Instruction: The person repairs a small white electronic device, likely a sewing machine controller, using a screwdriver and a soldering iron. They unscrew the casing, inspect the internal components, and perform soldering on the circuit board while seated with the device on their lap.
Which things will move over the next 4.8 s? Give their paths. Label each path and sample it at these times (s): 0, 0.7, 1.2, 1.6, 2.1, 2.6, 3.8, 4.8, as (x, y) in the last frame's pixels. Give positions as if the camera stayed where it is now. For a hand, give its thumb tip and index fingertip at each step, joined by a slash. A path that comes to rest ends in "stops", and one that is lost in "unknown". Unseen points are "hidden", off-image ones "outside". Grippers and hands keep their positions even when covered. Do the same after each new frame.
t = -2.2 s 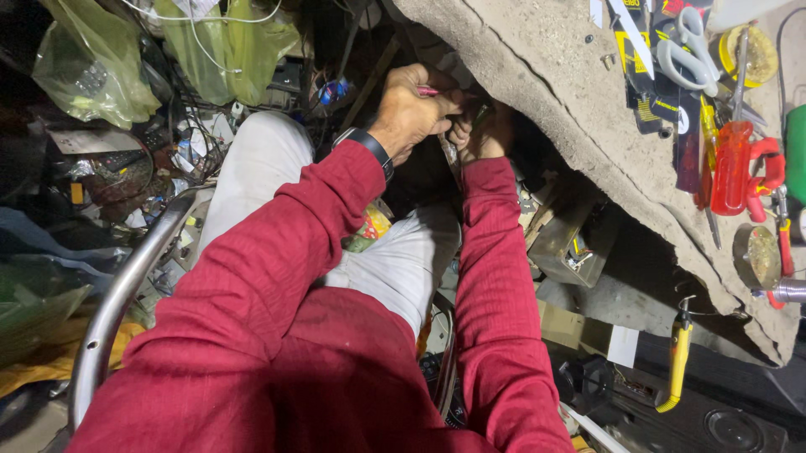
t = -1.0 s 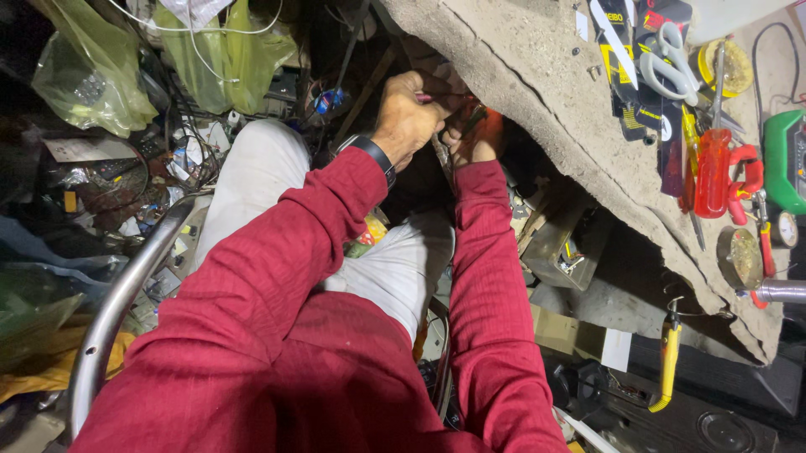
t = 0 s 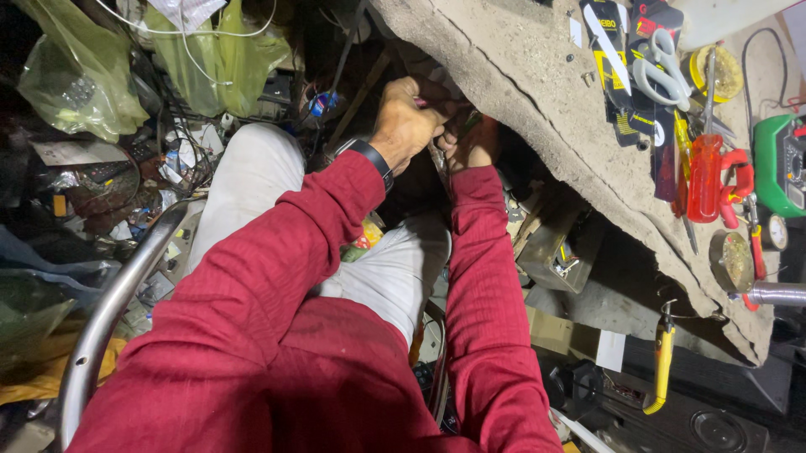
green lighter: (469, 125) (469, 119) (468, 123) (468, 121) (468, 123) (467, 121) (471, 102) (475, 95)
left hand: (450, 109)/(449, 98) (435, 114)/(437, 94) (434, 115)/(437, 94) (435, 114)/(440, 95) (435, 114)/(439, 98) (434, 114)/(438, 98) (435, 104)/(435, 90) (432, 97)/(425, 94)
right hand: (494, 103)/(458, 109) (499, 97)/(466, 93) (494, 99)/(464, 99) (495, 96)/(461, 101) (496, 101)/(465, 104) (494, 101)/(462, 97) (494, 78)/(473, 70) (495, 81)/(471, 71)

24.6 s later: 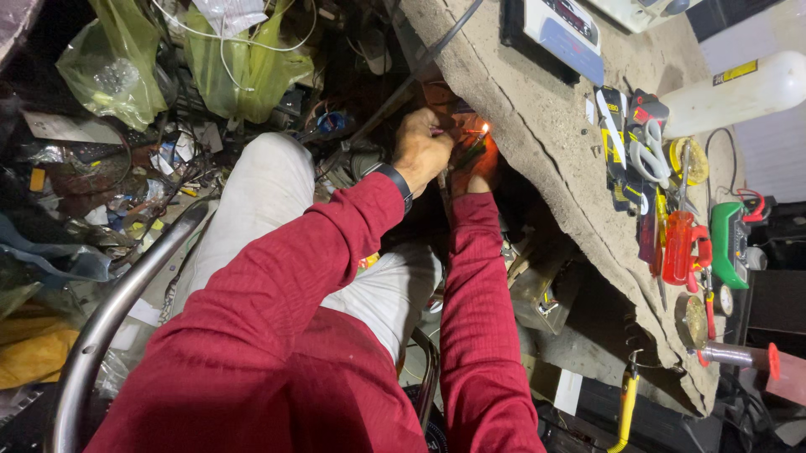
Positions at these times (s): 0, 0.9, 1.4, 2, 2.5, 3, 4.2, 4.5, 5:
right hand: (492, 131)/(474, 132) (494, 134)/(468, 138) (493, 138)/(470, 140) (491, 142)/(470, 147) (484, 143)/(468, 144) (491, 139)/(467, 138) (491, 139)/(468, 144) (495, 139)/(471, 143) (484, 146)/(467, 145)

